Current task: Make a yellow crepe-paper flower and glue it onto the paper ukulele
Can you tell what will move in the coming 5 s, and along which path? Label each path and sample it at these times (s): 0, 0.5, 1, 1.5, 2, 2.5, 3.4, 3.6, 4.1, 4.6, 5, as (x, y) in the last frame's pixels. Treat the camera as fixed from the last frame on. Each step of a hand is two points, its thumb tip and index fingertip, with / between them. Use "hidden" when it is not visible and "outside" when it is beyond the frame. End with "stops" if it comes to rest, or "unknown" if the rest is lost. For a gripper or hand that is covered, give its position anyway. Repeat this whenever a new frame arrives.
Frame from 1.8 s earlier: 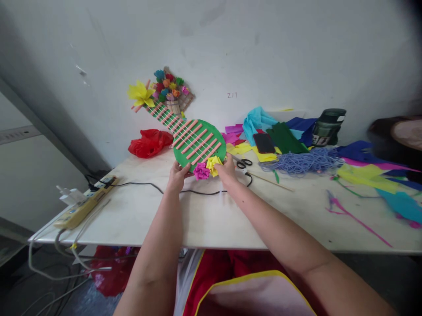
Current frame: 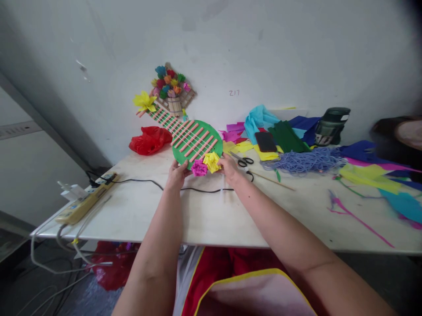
green paper ukulele: (189, 139) (178, 141) (173, 135) (179, 142) (177, 144) stops
thin wooden stick: (272, 181) (272, 181) (272, 181) (258, 173) (243, 165) (226, 156) (216, 161) stops
left hand: (190, 162)/(186, 157) (184, 160)/(179, 157) (182, 159)/(177, 156) (184, 161)/(180, 158) (181, 163)/(178, 161) stops
right hand: (218, 163)/(214, 155) (225, 157)/(221, 158) (233, 155)/(232, 156) (252, 169)/(254, 166) (254, 166)/(256, 165) (227, 155)/(226, 159) (221, 162)/(221, 165) stops

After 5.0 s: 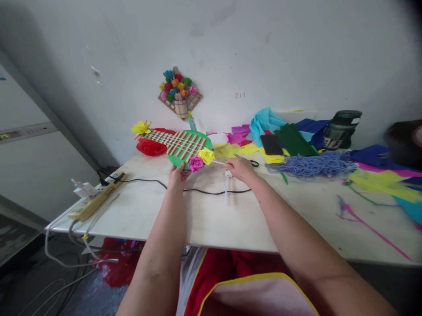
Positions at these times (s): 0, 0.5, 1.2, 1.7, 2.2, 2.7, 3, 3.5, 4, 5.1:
green paper ukulele: (181, 144) (182, 143) (183, 144) (184, 143) (184, 143) (183, 143) (182, 142) (180, 142) (181, 141) (191, 144)
thin wooden stick: (222, 163) (221, 163) (220, 165) (219, 165) (219, 165) (219, 164) (219, 165) (220, 165) (223, 165) (212, 169)
right hand: (225, 164)/(226, 167) (225, 164)/(225, 167) (221, 166)/(220, 169) (219, 165)/(219, 172) (217, 167)/(221, 170) (219, 166)/(219, 173) (220, 167)/(220, 171) (223, 167)/(224, 169) (227, 168)/(229, 171) (219, 166)/(219, 167)

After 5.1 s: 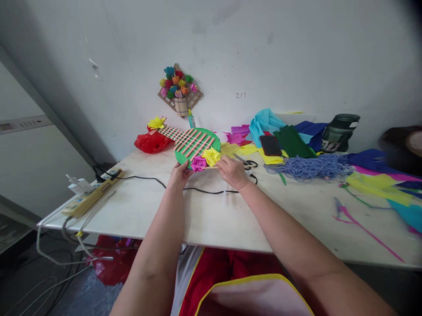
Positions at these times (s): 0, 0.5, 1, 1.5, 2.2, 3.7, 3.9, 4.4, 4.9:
green paper ukulele: (191, 142) (191, 143) (192, 143) (192, 142) (192, 141) (188, 136) (190, 136) (193, 138) (207, 143)
thin wooden stick: (211, 168) (211, 169) (211, 171) (210, 174) (210, 176) (233, 151) (234, 150) (234, 147) (240, 147)
left hand: (189, 162)/(187, 159) (189, 162)/(187, 160) (190, 162)/(188, 160) (190, 162)/(188, 159) (190, 162)/(188, 159) (191, 160)/(187, 155) (192, 161)/(188, 155) (193, 161)/(190, 155) (197, 166)/(198, 159)
right hand: (218, 165)/(218, 167) (218, 166)/(217, 167) (218, 164)/(217, 167) (218, 166)/(213, 167) (217, 166)/(211, 166) (233, 154)/(232, 153) (235, 153)/(234, 153) (234, 150)/(235, 154) (234, 150)/(237, 156)

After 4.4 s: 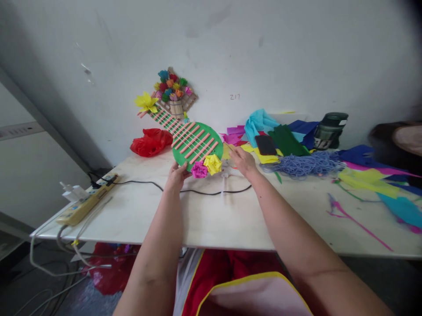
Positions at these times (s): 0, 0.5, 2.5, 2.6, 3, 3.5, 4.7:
green paper ukulele: (189, 140) (203, 145) (201, 134) (200, 133) (193, 127) (196, 140) (189, 151)
thin wooden stick: (230, 147) (235, 148) hidden (208, 179) (222, 164) (257, 148) (265, 150)
left hand: (189, 164)/(186, 157) (194, 168)/(195, 161) (195, 157)/(199, 165) (194, 157)/(198, 164) (188, 158)/(190, 162) (188, 160)/(188, 166) (177, 165)/(179, 167)

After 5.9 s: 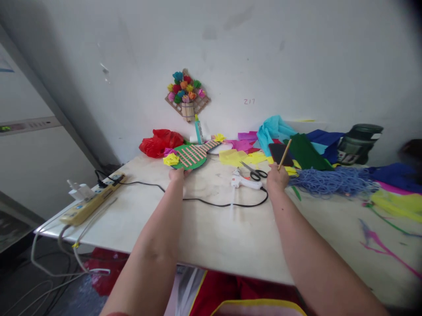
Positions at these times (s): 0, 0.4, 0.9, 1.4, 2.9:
thin wooden stick: (284, 156) (283, 156) (271, 158) (258, 157) (177, 176)
white hot glue gun: (243, 182) (243, 182) (243, 182) (243, 182) (188, 177)
left hand: (184, 168)/(181, 165) (179, 166)/(175, 164) (172, 157)/(172, 159) (192, 164)/(189, 161) (129, 165)/(125, 160)
right hand: (275, 164)/(268, 166) (274, 166)/(269, 167) (267, 167)/(265, 170) (262, 169)/(261, 171) (181, 183)/(187, 185)

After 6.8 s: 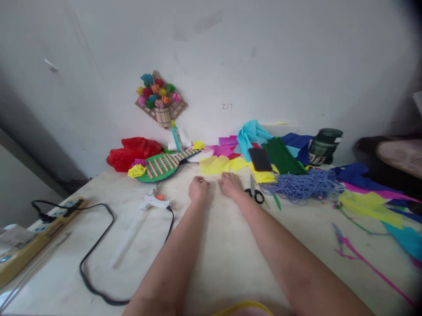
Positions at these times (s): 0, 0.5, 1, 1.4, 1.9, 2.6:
yellow crepe-paper piece: (211, 166) (200, 169) (211, 170) (211, 171) (210, 171) (187, 175)
yellow crepe-paper piece: (223, 163) (214, 165) (223, 178) (224, 179) (223, 178) (211, 165)
left hand: (203, 183)/(203, 180) (202, 172)/(205, 172) (215, 180)/(218, 175) (212, 176)/(213, 178) (205, 175)/(204, 183) (180, 177)/(183, 182)
right hand: (219, 180)/(221, 176) (203, 189)/(202, 189) (226, 166)/(223, 172) (224, 172)/(226, 173) (221, 173)/(224, 176) (220, 166)/(223, 160)

